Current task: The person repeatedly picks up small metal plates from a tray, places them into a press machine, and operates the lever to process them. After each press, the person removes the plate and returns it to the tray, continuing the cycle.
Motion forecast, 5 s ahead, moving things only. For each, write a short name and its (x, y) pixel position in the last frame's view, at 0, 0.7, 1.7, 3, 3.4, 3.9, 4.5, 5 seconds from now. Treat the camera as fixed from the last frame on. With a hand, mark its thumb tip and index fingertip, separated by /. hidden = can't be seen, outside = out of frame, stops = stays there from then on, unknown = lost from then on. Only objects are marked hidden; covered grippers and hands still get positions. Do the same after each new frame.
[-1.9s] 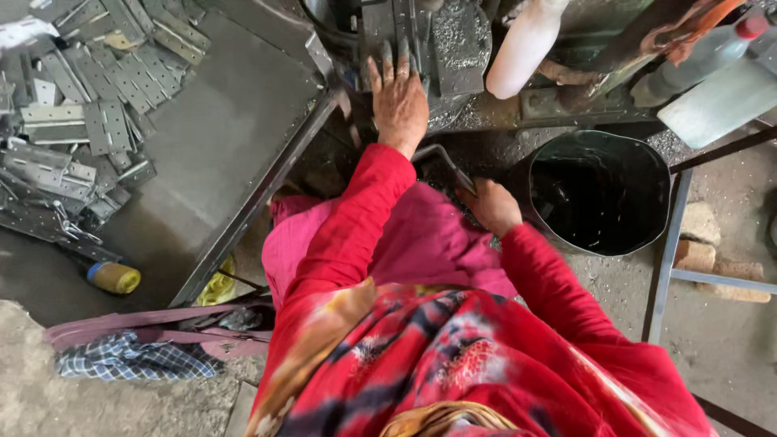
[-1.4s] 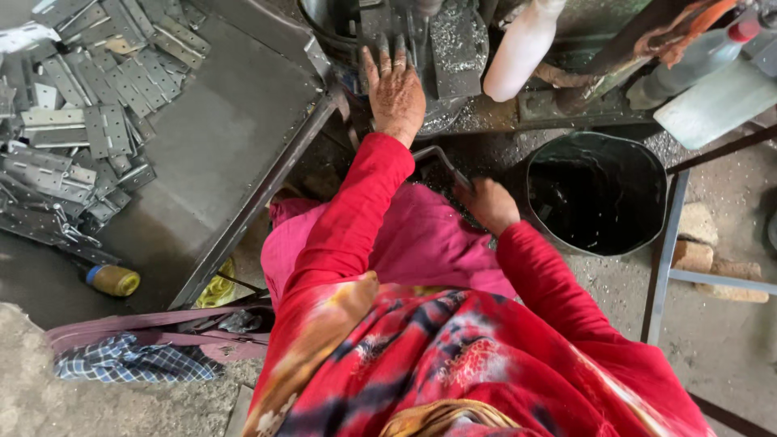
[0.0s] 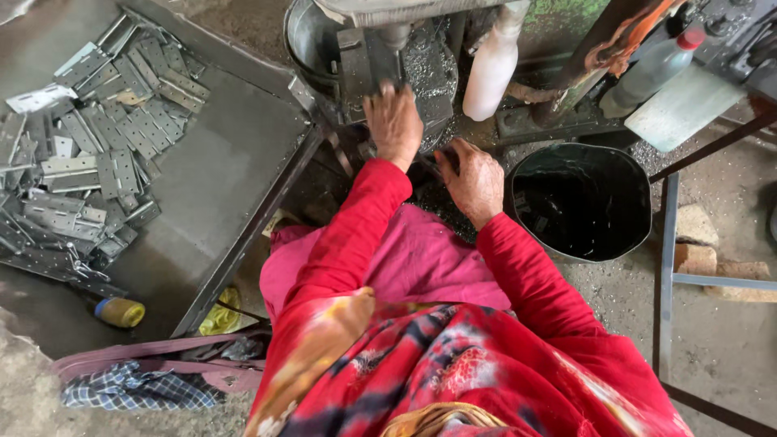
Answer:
bent metal press lever: (442, 155) (428, 160) (435, 183) (431, 183) (436, 187) (432, 180) (426, 171) (473, 178)
steel hinge plate: (391, 83) (386, 119) (377, 94) (372, 79) (369, 66) (352, 89) hidden hidden
left hand: (406, 104)/(402, 85) (400, 140)/(388, 115) (393, 122)/(387, 104) (392, 111)/(380, 88) (390, 95)/(384, 79) (378, 113)/(374, 95) (206, 111)/(164, 96) (231, 106)/(204, 85)
right hand: (437, 155)/(451, 154) (434, 160)/(448, 158) (439, 206)/(457, 206) (439, 202)/(456, 203) (440, 207)/(463, 207) (438, 181)/(451, 171) (460, 177)/(464, 174) (521, 183)/(524, 185)

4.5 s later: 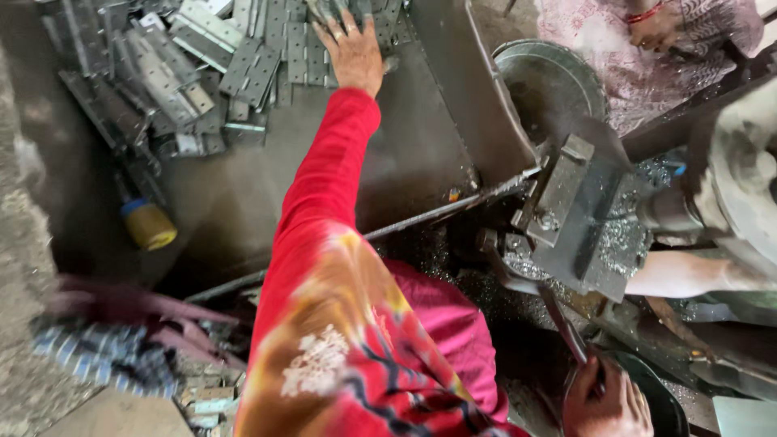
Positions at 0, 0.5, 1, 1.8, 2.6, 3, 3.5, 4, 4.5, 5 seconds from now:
bent metal press lever: (559, 318) (574, 339) (569, 337) (560, 323) (548, 336) (550, 346) (552, 331) (544, 310) (525, 318) (523, 308)
steel hinge plate: hidden hidden hidden hidden hidden (360, 144) (551, 233) (556, 226) (564, 220) (566, 209)
left hand: (387, 63)/(363, 17) (408, 74)/(401, 34) (352, 97)/(343, 69) (402, 88)/(378, 51) (383, 178)/(388, 170) (358, 157)/(358, 147) (533, 236)/(546, 217) (550, 253)/(550, 238) (557, 251)/(558, 229) (557, 248)/(560, 227)
right hand: (596, 362)/(597, 359) (625, 395)/(622, 394) (613, 387)/(616, 388) (603, 364)/(603, 361) (567, 360)/(571, 364) (549, 371)/(555, 376) (541, 355)/(563, 348) (534, 334)/(556, 340) (522, 329)/(534, 335) (518, 331)/(523, 340)

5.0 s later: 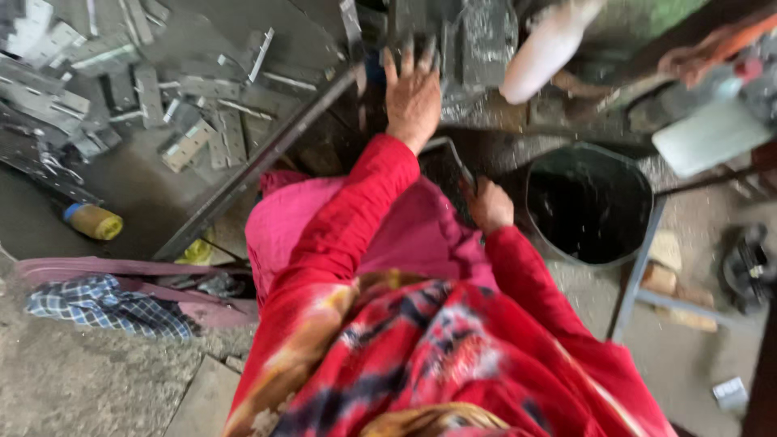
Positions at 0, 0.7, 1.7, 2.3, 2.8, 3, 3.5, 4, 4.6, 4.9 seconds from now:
bent metal press lever: (460, 163) (462, 153) (477, 148) (472, 142) (462, 165) (463, 168) (462, 165) (464, 159) (455, 157) (455, 147)
steel hinge plate: (427, 46) (431, 30) (457, 110) (439, 73) (433, 67) (438, 63) (437, 44) (435, 33) (435, 25) (435, 25)
left hand: (439, 84)/(436, 67) (436, 64)/(434, 59) (431, 130)/(440, 112) (437, 100)/(434, 86) (438, 95)/(432, 77) (442, 97)/(437, 83) (442, 83)/(437, 71) (441, 71)/(445, 41) (359, 97)/(347, 82) (244, 69)/(243, 71)
right hand: (463, 183)/(477, 192) (467, 174)/(485, 183) (484, 140)/(504, 134) (481, 138)/(501, 144) (463, 187)/(485, 181) (460, 193)/(477, 196) (463, 185)/(482, 190) (466, 177)/(487, 180) (479, 141)/(512, 121) (475, 138)/(490, 126)

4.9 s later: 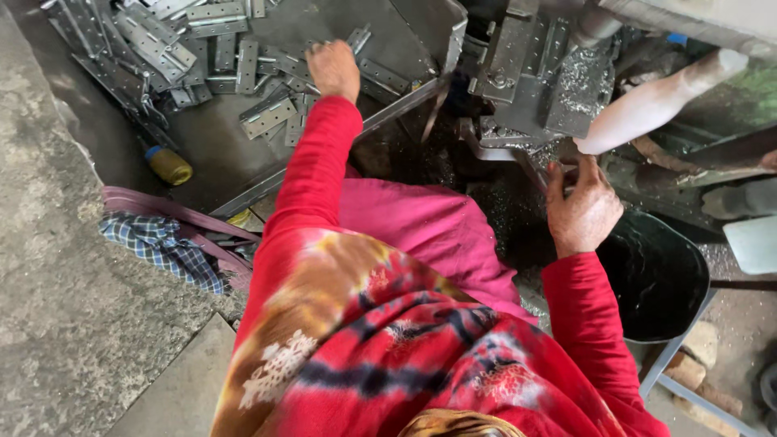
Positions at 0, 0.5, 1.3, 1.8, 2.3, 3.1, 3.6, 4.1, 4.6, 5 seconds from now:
bent metal press lever: (532, 170) (540, 163) (532, 190) (527, 184) (528, 188) (537, 174) (540, 178) (518, 200) (525, 200) (518, 196)
steel hinge plate: (354, 44) (532, 92) (538, 71) (531, 61) (534, 56) (510, 112) (522, 98) (527, 83) (534, 73) (530, 59)
left hand: (344, 50)/(342, 52) (524, 104)/(529, 74) (541, 99)/(532, 83) (535, 97)/(530, 83) (534, 87)/(541, 65) (506, 138)/(516, 119) (529, 125)/(524, 98) (534, 113)/(531, 82) (536, 95)/(534, 79) (538, 100)/(538, 69)
right hand: (556, 166)/(574, 158) (549, 166)/(568, 172) (520, 210)/(539, 216) (524, 205)/(540, 215) (524, 203)/(543, 213) (555, 167)/(574, 164) (560, 167)/(582, 166) (512, 221)/(527, 234) (518, 211)/(534, 219) (514, 219)/(528, 226)

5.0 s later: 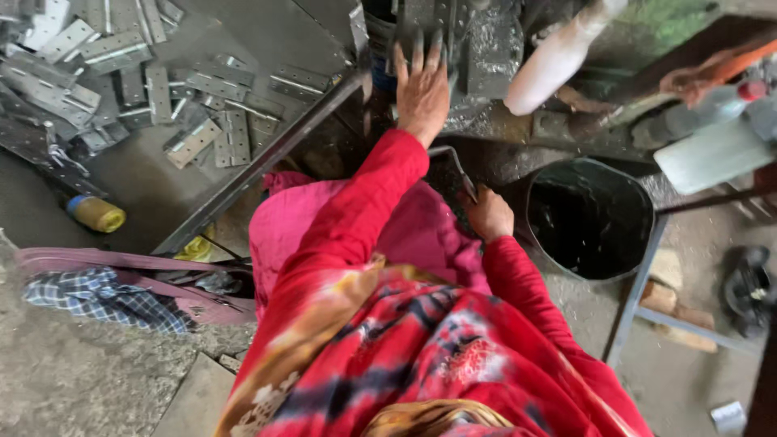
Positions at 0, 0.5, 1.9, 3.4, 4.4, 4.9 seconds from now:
bent metal press lever: (461, 171) (466, 171) (466, 136) (462, 168) (459, 168) (468, 152)
steel hinge plate: (436, 36) (445, 34) (454, 16) hidden hidden hidden
steel hinge plate: (299, 84) (299, 84) (422, 58) (442, 58) (434, 45) (440, 24)
left hand: (455, 75)/(448, 45) (454, 64)/(451, 37) (417, 59)/(411, 64) (443, 93)/(438, 81) (439, 71)/(437, 60) (449, 58)/(445, 41)
right hand: (462, 195)/(478, 198) (458, 191)/(478, 196) (479, 135)/(496, 130) (458, 191)/(476, 196) (459, 182)/(480, 186) (466, 180)/(488, 173)

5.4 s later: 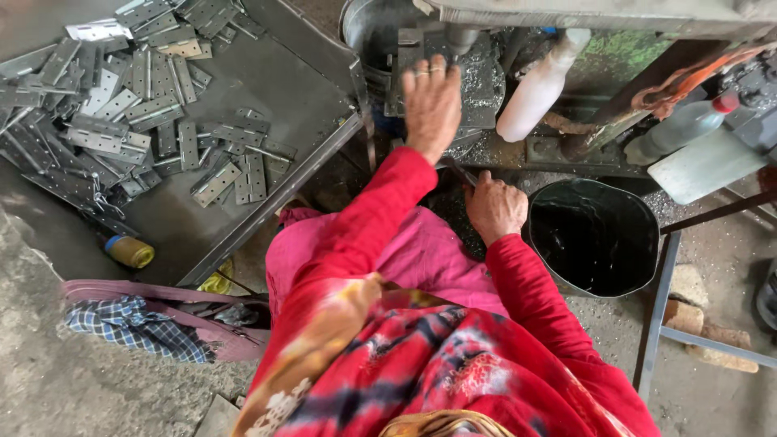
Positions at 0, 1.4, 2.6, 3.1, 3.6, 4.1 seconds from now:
bent metal press lever: (461, 172) (466, 185) (462, 196) (459, 170) (455, 168) (465, 168)
steel hinge plate: (437, 58) (433, 92) (425, 78) (438, 66) stops
steel hinge plate: (239, 129) (239, 129) (239, 129) (236, 139) (252, 125) (427, 113)
left hand: (452, 87)/(450, 68) (441, 115)/(435, 104) (435, 95)/(431, 81) (263, 123)/(220, 115) (252, 122)/(255, 117) (433, 130)/(438, 110)
right hand: (466, 184)/(486, 184) (464, 204)/(487, 209) (461, 216)/(479, 220) (474, 175)/(496, 174) (471, 177)/(492, 177) (467, 176)/(486, 171)

